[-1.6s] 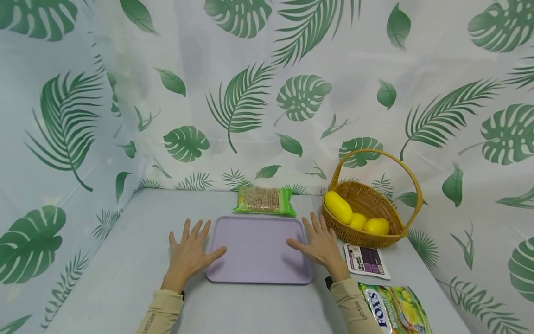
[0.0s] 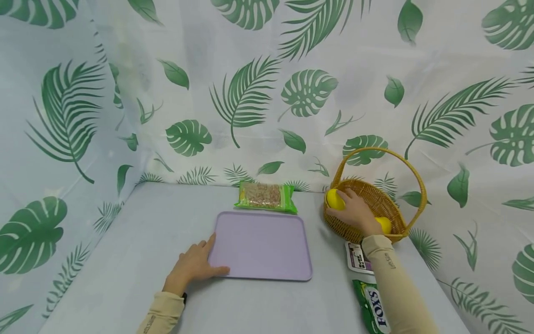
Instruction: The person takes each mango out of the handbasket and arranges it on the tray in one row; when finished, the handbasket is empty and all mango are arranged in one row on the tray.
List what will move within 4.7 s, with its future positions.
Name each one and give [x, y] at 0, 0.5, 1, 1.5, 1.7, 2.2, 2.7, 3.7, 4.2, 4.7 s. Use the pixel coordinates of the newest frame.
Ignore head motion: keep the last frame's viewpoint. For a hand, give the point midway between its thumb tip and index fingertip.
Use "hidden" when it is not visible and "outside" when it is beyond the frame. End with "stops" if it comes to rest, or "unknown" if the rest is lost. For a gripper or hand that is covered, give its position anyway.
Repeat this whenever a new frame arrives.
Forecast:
yellow mango: [339, 202] [338, 202] [338, 203] [340, 203] [339, 202] [331, 204] [313, 206] [265, 220] [248, 224] [235, 222]
right hand: [340, 200] [341, 201] [343, 201] [345, 200] [344, 199] [334, 198] [316, 201] [270, 218] [255, 222] [241, 222]

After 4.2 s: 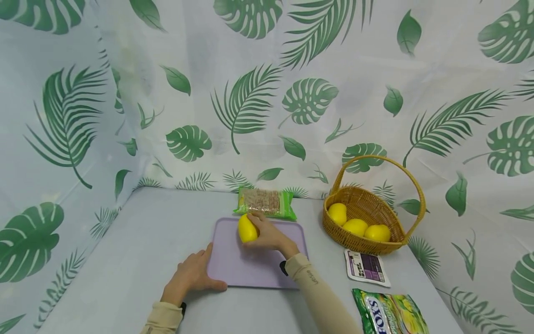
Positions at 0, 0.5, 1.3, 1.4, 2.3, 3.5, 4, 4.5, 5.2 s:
yellow mango: [248, 230] [235, 229] [225, 228] stops
right hand: [254, 229] [241, 228] [231, 227] [231, 228] [241, 226] [334, 208] [359, 213] [363, 220] [360, 221]

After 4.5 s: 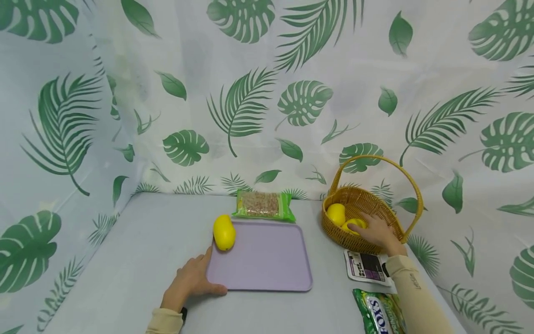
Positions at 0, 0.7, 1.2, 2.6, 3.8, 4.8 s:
yellow mango: [355, 226] [354, 227] [354, 226] [329, 209] [261, 222] [245, 232]
right hand: [362, 219] [359, 221] [359, 220] [336, 203] [266, 217] [250, 229]

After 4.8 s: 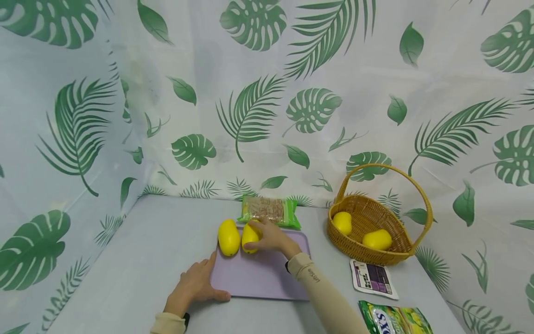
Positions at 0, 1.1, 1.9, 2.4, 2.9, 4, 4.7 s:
right hand: [255, 234] [265, 228] [317, 212] [342, 209] [347, 214] [344, 216] [346, 219]

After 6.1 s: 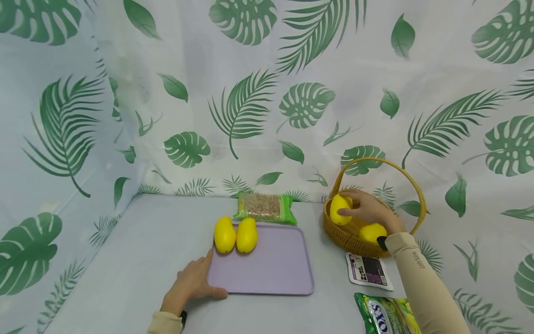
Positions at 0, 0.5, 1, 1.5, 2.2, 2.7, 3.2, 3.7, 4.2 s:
yellow mango: [340, 210] [310, 218] [283, 228] [271, 236] stops
right hand: [346, 203] [317, 212] [290, 222] [277, 230] [273, 232] [274, 229] [291, 220] [314, 213] [341, 207]

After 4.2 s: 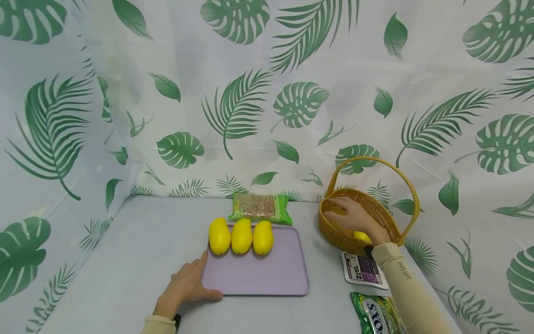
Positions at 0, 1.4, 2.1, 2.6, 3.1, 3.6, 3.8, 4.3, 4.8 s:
yellow mango: [366, 235] [366, 235] [368, 232] [364, 230] [361, 230] [361, 227] [359, 223] [345, 214] [321, 221]
right hand: [336, 206] [367, 212] [367, 215] [364, 220] [363, 224] [363, 218] [362, 214] [348, 206] [324, 213]

